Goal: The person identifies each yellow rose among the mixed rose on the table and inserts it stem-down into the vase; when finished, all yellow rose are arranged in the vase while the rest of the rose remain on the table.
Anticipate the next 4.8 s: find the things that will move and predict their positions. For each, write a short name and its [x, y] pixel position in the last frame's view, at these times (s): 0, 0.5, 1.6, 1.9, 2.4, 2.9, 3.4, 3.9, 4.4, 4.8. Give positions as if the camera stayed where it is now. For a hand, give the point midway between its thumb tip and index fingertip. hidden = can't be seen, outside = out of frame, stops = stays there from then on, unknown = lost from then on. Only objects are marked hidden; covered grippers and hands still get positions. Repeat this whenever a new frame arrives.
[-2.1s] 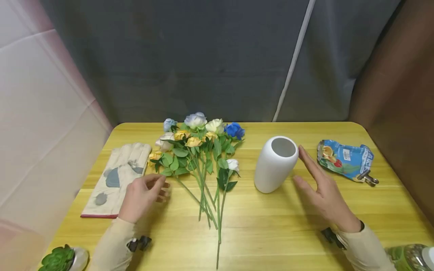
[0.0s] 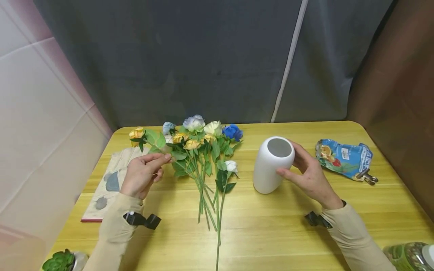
yellow rose: [137, 135] [150, 116] [184, 87] [197, 87] [211, 79] [240, 77] [257, 91] [278, 118] stops
left hand: [163, 155] [178, 141] [217, 111] [228, 114] [240, 115] [255, 126] [261, 137] [261, 139] [224, 145] [186, 158]

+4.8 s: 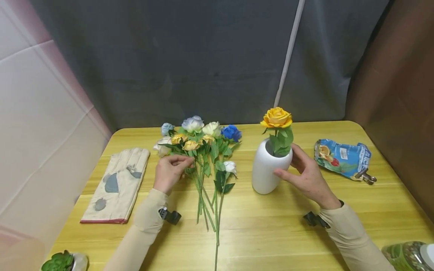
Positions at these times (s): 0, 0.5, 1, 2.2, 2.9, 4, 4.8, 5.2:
yellow rose: [178, 139] [178, 139] [178, 138] [176, 117] [194, 95] [193, 65] [221, 57] [241, 73]
left hand: [185, 158] [183, 164] [184, 163] [184, 147] [205, 133] [221, 102] [238, 105] [249, 120]

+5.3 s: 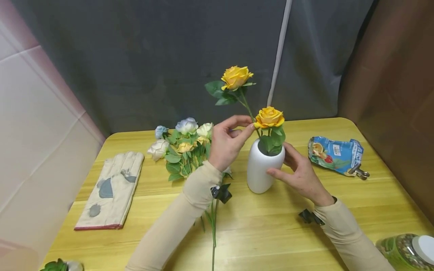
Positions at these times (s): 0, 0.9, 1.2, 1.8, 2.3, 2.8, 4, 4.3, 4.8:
yellow rose: [237, 77] [249, 105] [249, 109] stops
yellow rose: [185, 148] [185, 148] [185, 148] [185, 148] [185, 148] [184, 147] [182, 123] [181, 112] [152, 94]
left hand: [244, 124] [250, 134] [250, 138] [205, 152] [181, 168] [184, 170] [187, 153] [191, 144] [181, 122]

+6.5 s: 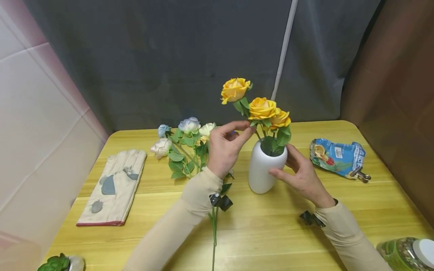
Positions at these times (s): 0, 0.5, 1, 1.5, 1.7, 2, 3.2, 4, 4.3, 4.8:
yellow rose: [235, 90] [247, 103] stops
yellow rose: [204, 139] [204, 139] [204, 139] [204, 139] [204, 139] [204, 139] [204, 139] [199, 134] [190, 126] [187, 113]
left hand: [242, 127] [252, 139] [252, 141] [245, 142] [226, 145] [202, 154] [193, 171] [192, 170] [192, 164] [196, 154]

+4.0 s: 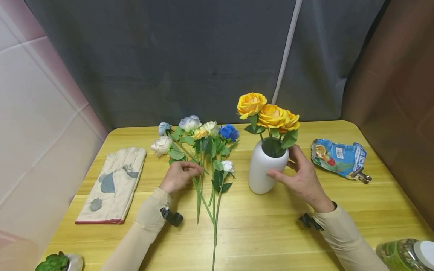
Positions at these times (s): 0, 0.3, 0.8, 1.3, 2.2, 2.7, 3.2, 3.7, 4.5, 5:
yellow rose: [200, 133] [192, 125] [189, 111] [175, 90] [143, 78] [151, 78] [194, 84] [220, 95] [233, 104] [233, 101]
left hand: [192, 169] [193, 163] [197, 153] [203, 137] [197, 116] [204, 115] [231, 125] [245, 136] [248, 140] [249, 139]

